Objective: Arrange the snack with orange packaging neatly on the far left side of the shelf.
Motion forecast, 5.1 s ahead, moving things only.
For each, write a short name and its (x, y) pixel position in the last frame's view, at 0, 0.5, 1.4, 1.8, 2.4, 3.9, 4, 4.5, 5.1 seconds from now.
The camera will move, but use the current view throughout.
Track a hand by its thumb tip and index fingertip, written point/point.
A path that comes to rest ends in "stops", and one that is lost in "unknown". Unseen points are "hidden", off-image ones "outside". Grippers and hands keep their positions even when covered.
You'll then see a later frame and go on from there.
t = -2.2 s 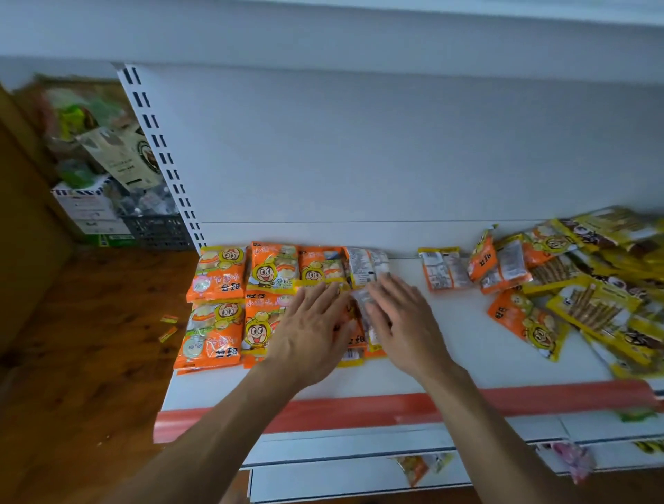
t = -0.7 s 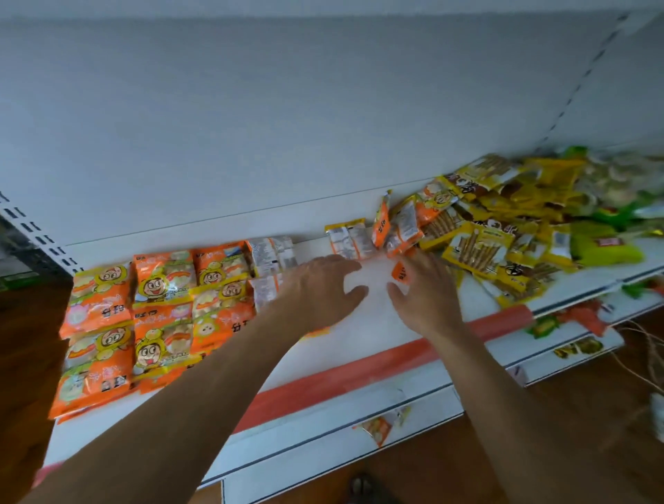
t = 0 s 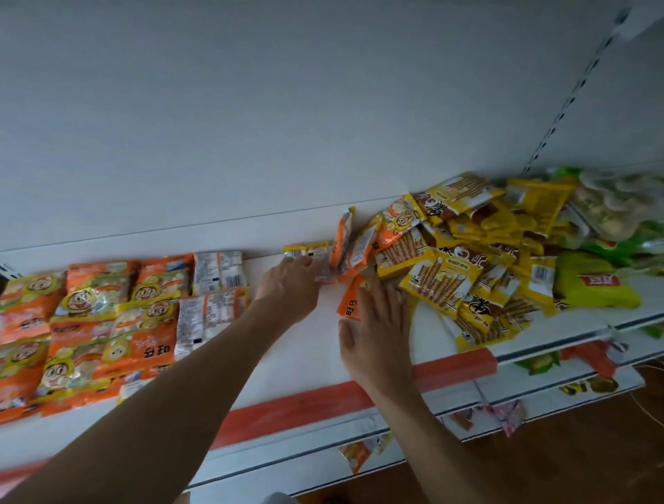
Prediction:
orange snack packet: (309, 257) (284, 251) (156, 243) (167, 273) (157, 272) (154, 277) stops
orange snack packet: (358, 298) (328, 291) (203, 248) (200, 261) (204, 262) (210, 260) stops
orange snack packet: (360, 249) (360, 249) (360, 249) (360, 249) (360, 249) hidden (334, 254) (348, 247) (350, 255)
left hand: (318, 276)/(326, 256) (262, 232)/(278, 238) (123, 257)/(147, 232) (155, 279)/(169, 252) (150, 286)/(161, 248) (247, 308)/(248, 264) (273, 300)/(272, 259) (327, 274)/(346, 237) (331, 252)/(339, 250)
right hand: (344, 317)/(362, 279) (340, 296)/(333, 292) (213, 238)/(218, 234) (204, 257)/(221, 240) (205, 252)/(221, 252) (299, 240)/(305, 228) (325, 242)/(329, 234) (320, 265)/(340, 224) (344, 262)/(344, 240)

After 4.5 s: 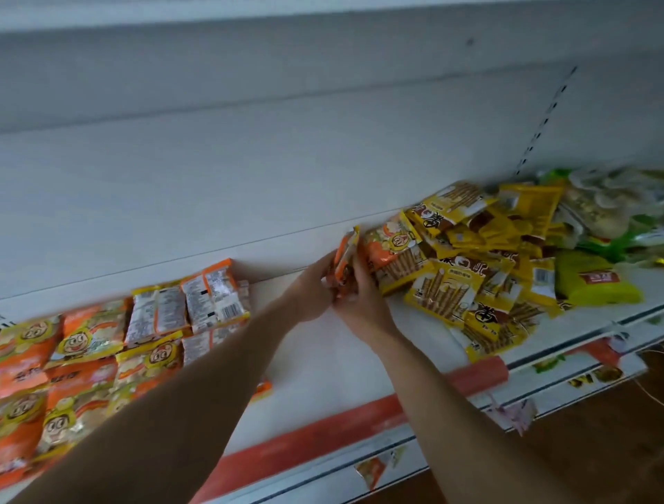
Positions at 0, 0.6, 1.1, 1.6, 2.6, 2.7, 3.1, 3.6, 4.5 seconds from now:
orange snack packet: (341, 256) (334, 261) (189, 327) outside (98, 323) (100, 324) (93, 324) (85, 324) (85, 324)
orange snack packet: (350, 264) (353, 273) (250, 311) (113, 411) (146, 308) (146, 309) (152, 308) stops
orange snack packet: (389, 240) (389, 240) (389, 240) (389, 240) (389, 240) (389, 240) (389, 240) (389, 240) (341, 245)
yellow cookie stick packet: (400, 267) (400, 267) (400, 267) (400, 267) (400, 267) (400, 267) (400, 267) (400, 267) (380, 265)
left hand: (332, 294)/(347, 255) (335, 274)/(343, 271) (199, 343)/(189, 316) outside (111, 344)/(103, 290) (113, 347)/(104, 290) (110, 338)/(113, 305) (289, 330)/(295, 295) (344, 253)/(344, 249)
right hand: (324, 287)/(341, 244) (349, 283)/(347, 261) (223, 334)/(219, 313) (29, 454)/(81, 406) (112, 320)/(128, 288) (119, 321)/(128, 290) (122, 309)/(153, 285) (331, 307)/(346, 280) (394, 277)/(390, 266)

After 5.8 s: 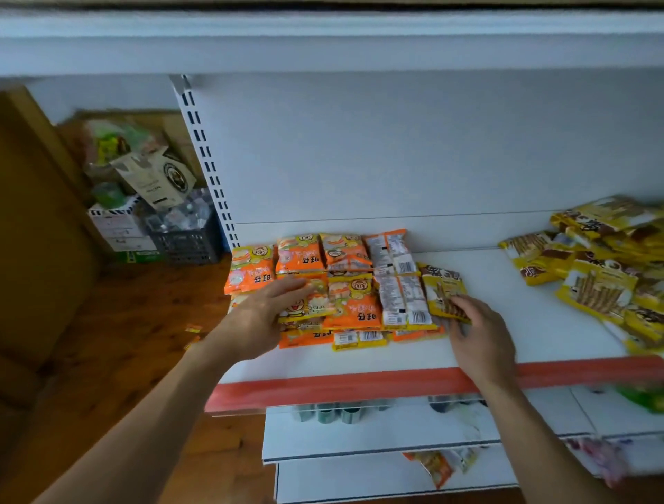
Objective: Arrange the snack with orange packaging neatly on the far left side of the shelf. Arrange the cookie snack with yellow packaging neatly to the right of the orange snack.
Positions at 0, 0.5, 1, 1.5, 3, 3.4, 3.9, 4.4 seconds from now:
yellow cookie stick packet: (445, 292) (443, 292) (479, 280) (485, 274) (438, 264) stops
yellow cookie stick packet: (598, 288) (598, 288) (598, 288) (573, 288) (477, 269) (491, 266) stops
yellow cookie stick packet: hidden hidden hidden hidden hidden (579, 235) (637, 216) (577, 225)
yellow cookie stick packet: (605, 215) (605, 215) (605, 215) (605, 215) (605, 215) (576, 222) (627, 235) (604, 248)
left hand: (283, 320)/(311, 282) (274, 320)/(311, 277) (463, 297)/(452, 260) (486, 272)/(480, 249) (462, 283)/(457, 267) (562, 251)/(557, 222) (599, 233)/(604, 212) (543, 251)/(556, 241)
right hand: (448, 319)/(451, 298) (449, 320)/(450, 298) (499, 295)/(502, 279) (561, 299)/(581, 258) (489, 266)/(479, 257) (593, 225)/(600, 201) (634, 248)/outside (638, 247)/(647, 232)

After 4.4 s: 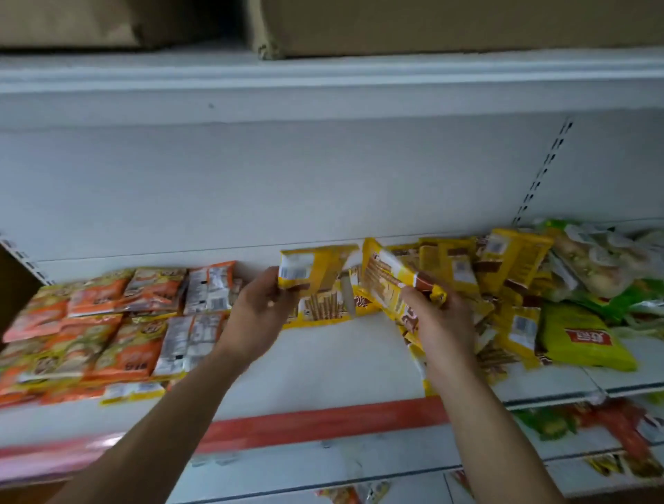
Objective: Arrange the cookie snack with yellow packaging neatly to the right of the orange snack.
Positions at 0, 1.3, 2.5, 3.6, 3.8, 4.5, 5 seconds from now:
yellow cookie stick packet: (314, 267) (246, 379) (266, 361) stops
yellow cookie stick packet: (396, 283) (317, 355) (325, 366) stops
yellow cookie stick packet: hidden (382, 271) (387, 249) (265, 296) stops
yellow cookie stick packet: (449, 265) (449, 265) (434, 228) (320, 290) stops
yellow cookie stick packet: hidden (449, 317) (449, 317) (449, 317) (449, 317) (441, 308) (435, 301)
left hand: (301, 294)/(307, 283) (283, 381)/(287, 360) (375, 262)/(382, 243) (278, 317)/(280, 298) (277, 318)/(281, 298) (378, 309)/(379, 281) (383, 297)/(386, 266)
right hand: (405, 285)/(410, 269) (293, 368)/(308, 351) (456, 237)/(452, 219) (309, 307)/(308, 288) (302, 308)/(303, 288) (403, 298)/(401, 283) (443, 308)/(442, 300)

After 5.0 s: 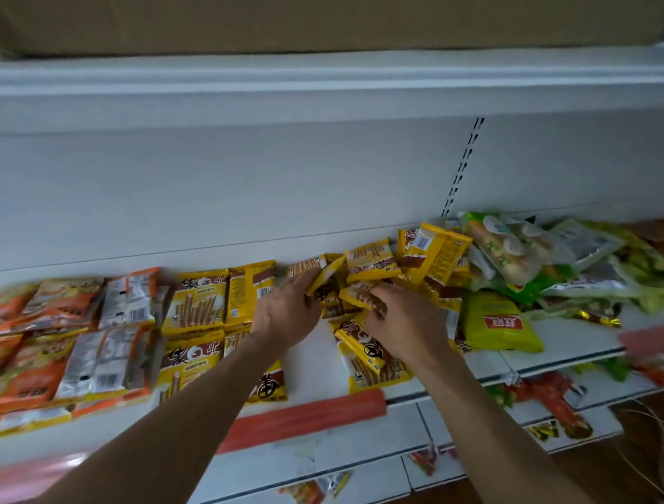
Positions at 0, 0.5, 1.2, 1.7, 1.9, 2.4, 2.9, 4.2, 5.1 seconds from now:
yellow cookie stick packet: (326, 274) (213, 285) (184, 378) (180, 370) (176, 368) (177, 375) stops
yellow cookie stick packet: (363, 296) (306, 297) (242, 367) (241, 362) (242, 359) stops
yellow cookie stick packet: (307, 271) (307, 271) (307, 271) (307, 271) (307, 271) (307, 271) (309, 278) (205, 256) (192, 295)
yellow cookie stick packet: hidden hidden (382, 329) (382, 329) (382, 329) (382, 329) (369, 335) (295, 260) (243, 286)
left hand: (313, 295)/(317, 263) (200, 316)/(205, 294) (193, 438)/(204, 384) (209, 413)/(206, 361) (216, 414)/(208, 352) (266, 344)/(262, 324) (334, 319)/(326, 273) (179, 270)/(190, 247) (190, 323)/(205, 294)
right hand: (368, 303)/(369, 295) (319, 309)/(308, 298) (248, 406)/(238, 379) (233, 374)/(233, 347) (234, 371)/(234, 345) (299, 334)/(304, 313) (352, 353)/(363, 319) (303, 263)/(291, 258) (228, 300)/(229, 290)

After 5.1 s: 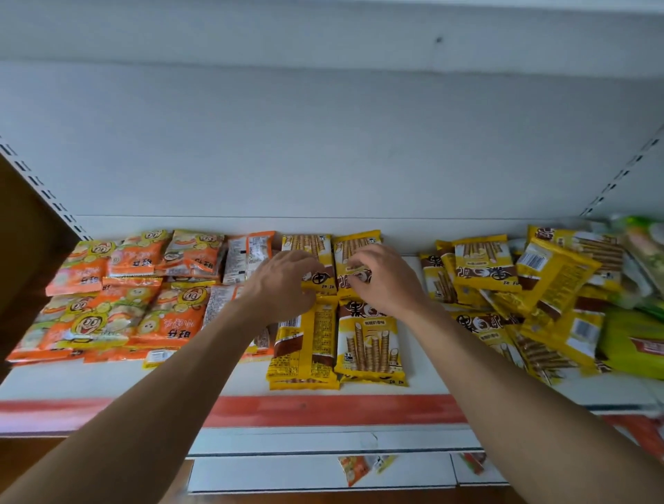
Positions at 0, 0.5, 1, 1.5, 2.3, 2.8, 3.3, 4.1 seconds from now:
yellow cookie stick packet: (485, 262) (485, 262) (488, 257) (479, 263) (315, 300) (304, 328) (304, 326) (292, 323)
yellow cookie stick packet: (492, 335) (487, 340) (483, 344) (482, 345) (417, 323) (370, 336) (361, 334) (363, 343)
left hand: (311, 290)/(324, 263) (365, 264)/(363, 251) (486, 297)/(486, 244) (487, 270)/(494, 247) (298, 348)/(320, 305) (312, 380)/(319, 327) (322, 367)/(328, 328) (435, 321)/(429, 304)
right hand: (349, 272)/(347, 263) (414, 267)/(408, 254) (466, 356)/(468, 322) (472, 372)/(468, 334) (443, 322)/(419, 308) (350, 359)/(354, 331) (345, 350)/(348, 323) (477, 320)/(484, 297)

